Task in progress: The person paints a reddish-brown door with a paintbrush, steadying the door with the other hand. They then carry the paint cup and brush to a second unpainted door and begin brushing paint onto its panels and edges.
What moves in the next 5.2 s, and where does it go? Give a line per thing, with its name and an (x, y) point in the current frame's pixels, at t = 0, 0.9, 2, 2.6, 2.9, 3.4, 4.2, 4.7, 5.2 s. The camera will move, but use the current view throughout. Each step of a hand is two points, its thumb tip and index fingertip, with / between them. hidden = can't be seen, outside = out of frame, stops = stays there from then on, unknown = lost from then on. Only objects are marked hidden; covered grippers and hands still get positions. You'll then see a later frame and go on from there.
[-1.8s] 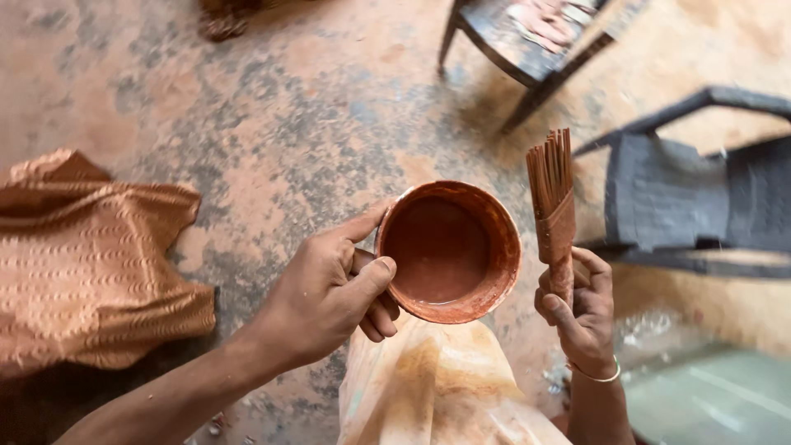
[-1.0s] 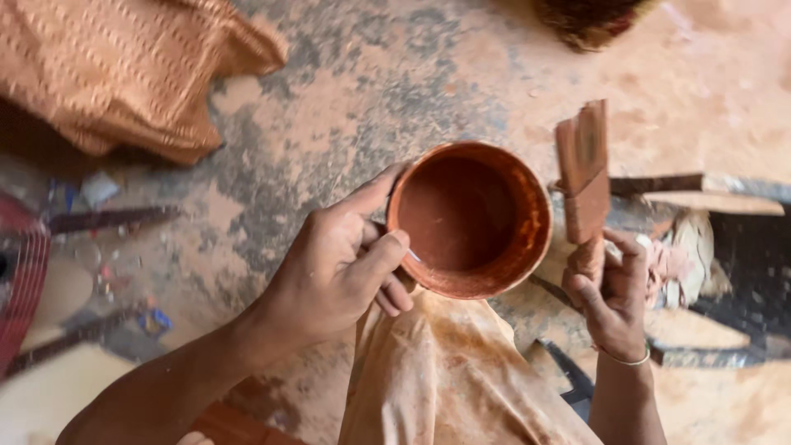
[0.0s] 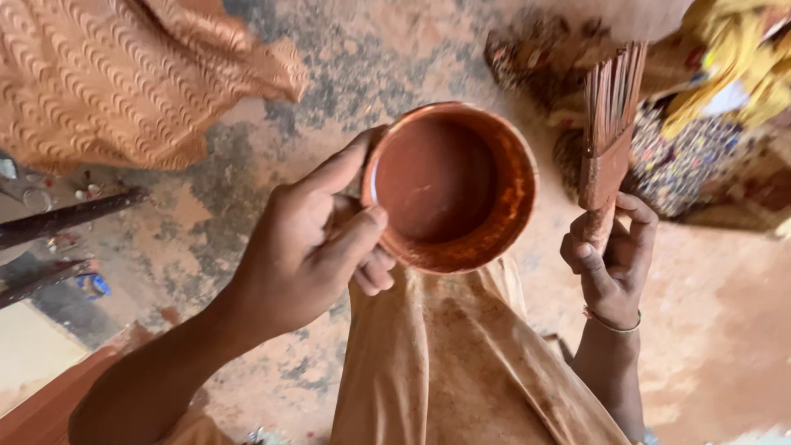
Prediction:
paint cup: (450, 188) hidden hidden hidden hidden hidden outside outside outside
paintbrush: (607, 161) outside outside outside outside outside outside outside outside
left hand: (376, 212)/(378, 129) outside outside outside outside outside outside outside outside
right hand: (585, 244)/(618, 202) outside outside outside outside outside outside outside outside

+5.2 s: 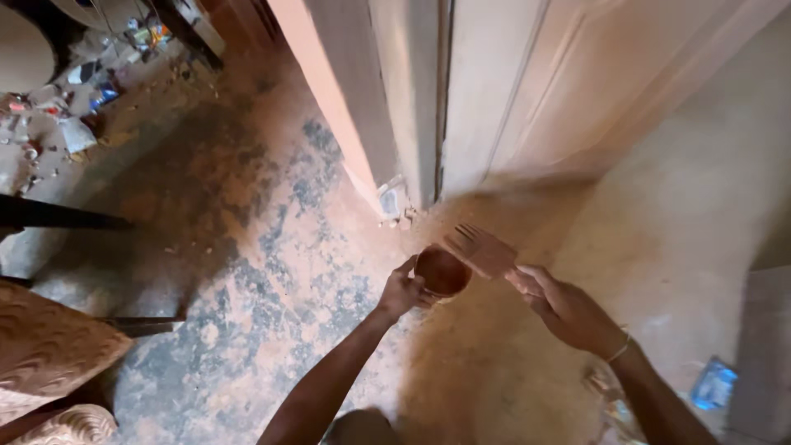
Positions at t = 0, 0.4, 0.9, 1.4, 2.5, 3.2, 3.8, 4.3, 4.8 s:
paint cup: (441, 272) (406, 265) (392, 259) stops
paintbrush: (489, 256) (443, 263) (409, 262) (412, 262) (448, 228) (722, 32) hidden hidden hidden
left hand: (430, 267)/(428, 242) (404, 260)/(397, 239) (375, 254)/(372, 240) (377, 260)/(361, 237) (400, 238)/(375, 207) (564, 75)/outside outside outside outside
right hand: (532, 299)/(524, 262) (480, 280)/(466, 267) (434, 267)/(427, 271) (443, 274)/(429, 268) (479, 259)/(462, 248) outside/(736, 110) unknown

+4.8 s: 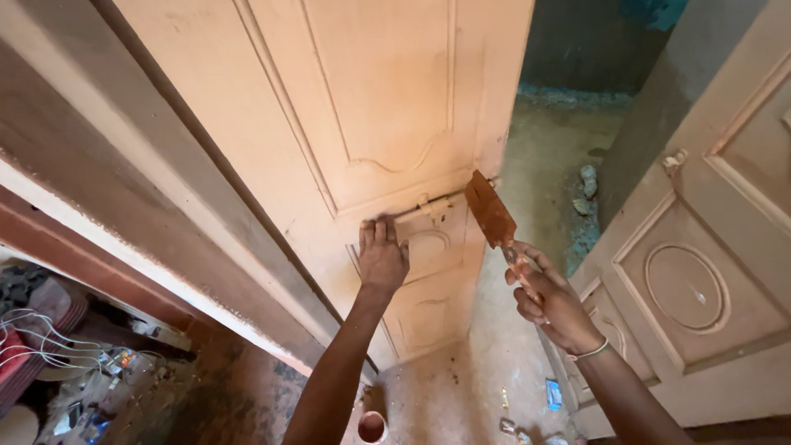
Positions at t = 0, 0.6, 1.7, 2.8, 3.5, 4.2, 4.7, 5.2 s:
paintbrush: (497, 222) (501, 254) (510, 286) (454, 284) (539, 292) (360, 272) (540, 305) (399, 279)
peach panelled door with sliding bolt: (377, 161) (405, 183) (409, 198) (368, 218) stops
left hand: (407, 245)/(386, 215) (400, 269)/(390, 238) (387, 276)/(385, 256) (370, 278)/(357, 234) (357, 261)/(339, 215) (339, 256)/(319, 209) (355, 249)/(339, 205) (352, 248)/(338, 205)
right hand: (524, 268)/(511, 247) (530, 310)/(517, 285) (537, 353)/(526, 323) (457, 349)/(465, 319) (534, 347)/(535, 321) (385, 331)/(385, 307) (507, 349)/(519, 330) (417, 344)/(424, 317)

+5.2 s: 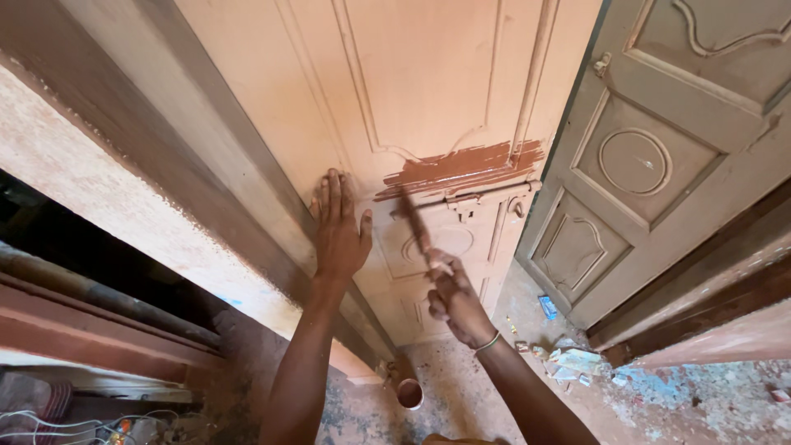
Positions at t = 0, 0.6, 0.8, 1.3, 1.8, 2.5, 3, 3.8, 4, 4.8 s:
paintbrush: (417, 227) (553, 215) (493, 221) (453, 232) (517, 229) (505, 240) (442, 258) (374, 241) (383, 287) (365, 220)
left hand: (366, 213)/(343, 176) (384, 224)/(359, 187) (384, 225)/(357, 187) (378, 228)/(349, 192) (383, 233)/(356, 199) (377, 243)/(350, 213) (371, 246)/(343, 214) (354, 263)/(322, 229) (356, 264)/(324, 234) (353, 267)/(320, 236)
right hand: (452, 276)/(450, 252) (535, 260)/(538, 246) (506, 264)/(497, 250) (475, 287)/(469, 260) (507, 274)/(514, 260) (504, 277)/(501, 266) (462, 292)/(462, 277) (393, 281)/(393, 263) (390, 295)/(389, 281) (391, 272)/(386, 251)

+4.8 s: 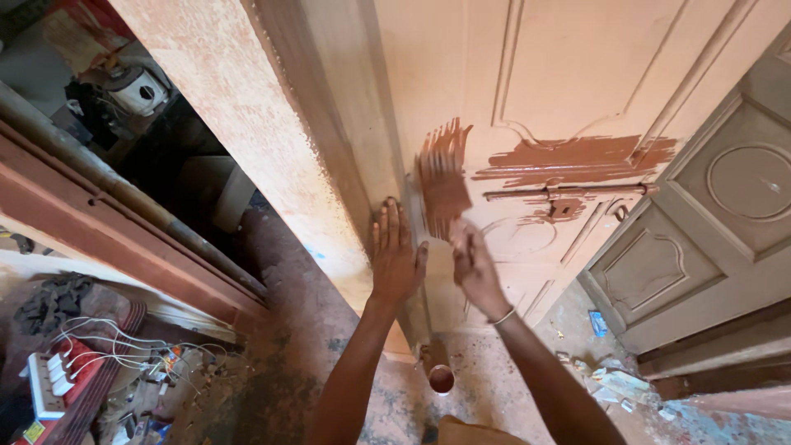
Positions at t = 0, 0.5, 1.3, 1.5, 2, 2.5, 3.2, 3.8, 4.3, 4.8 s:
paintbrush: (447, 198) (445, 255) (441, 250) (450, 263) (463, 158) (436, 256) (448, 144) (440, 267) (438, 169) (427, 270)
left hand: (424, 243)/(399, 207) (423, 241)/(398, 204) (424, 242)/(399, 207) (424, 244)/(399, 208) (421, 239)/(396, 203) (418, 238)/(392, 203) (412, 246)/(388, 206) (413, 247)/(388, 208) (409, 250)/(383, 214) (400, 252)/(376, 219)
right hand: (466, 254)/(464, 233) (457, 275)/(455, 256) (458, 270)/(456, 255) (461, 276)/(461, 254) (475, 244)/(473, 212) (447, 265)/(446, 248) (467, 234)/(464, 200) (443, 278)/(438, 262) (454, 251)/(452, 219) (438, 277)/(434, 258)

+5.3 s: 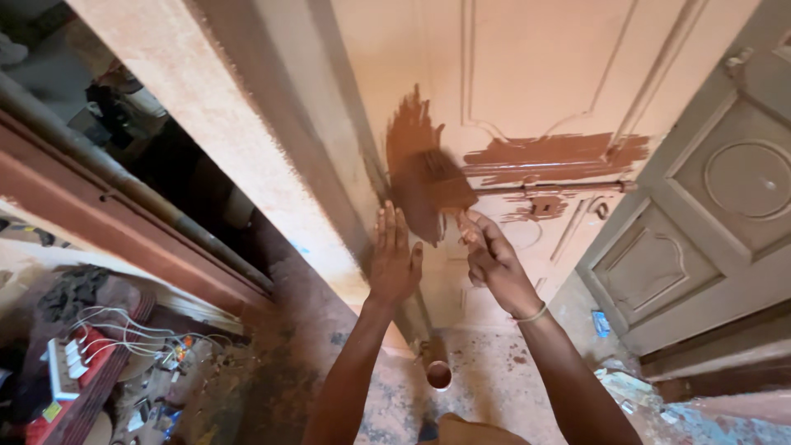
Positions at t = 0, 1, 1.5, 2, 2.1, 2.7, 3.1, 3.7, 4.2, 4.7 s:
paintbrush: (450, 192) (626, 198) (593, 165) (550, 111) (541, 105) (484, 76) (469, 78) (454, 80) (448, 90) (419, 131)
peach panelled door with sliding bolt: (519, 136) (491, 121) (466, 109) (433, 91) (419, 85) (385, 102) (376, 106) (382, 100) (396, 93) (396, 93)
left hand: (418, 245)/(397, 208) (537, 234)/(520, 193) (529, 207)/(516, 171) (509, 170)/(481, 143) (501, 164)/(474, 138) (467, 156)/(435, 136) (453, 154)/(421, 135) (446, 151)/(414, 139) (409, 180)/(374, 175) (407, 181)/(372, 177)
right hand: (474, 264)/(468, 233) (631, 261)/(633, 230) (609, 225)/(605, 197) (573, 160)/(561, 140) (564, 152)/(552, 130) (527, 113)/(506, 95) (508, 107)/(489, 90) (486, 97)/(468, 95) (473, 108)/(454, 107) (467, 134)/(445, 142)

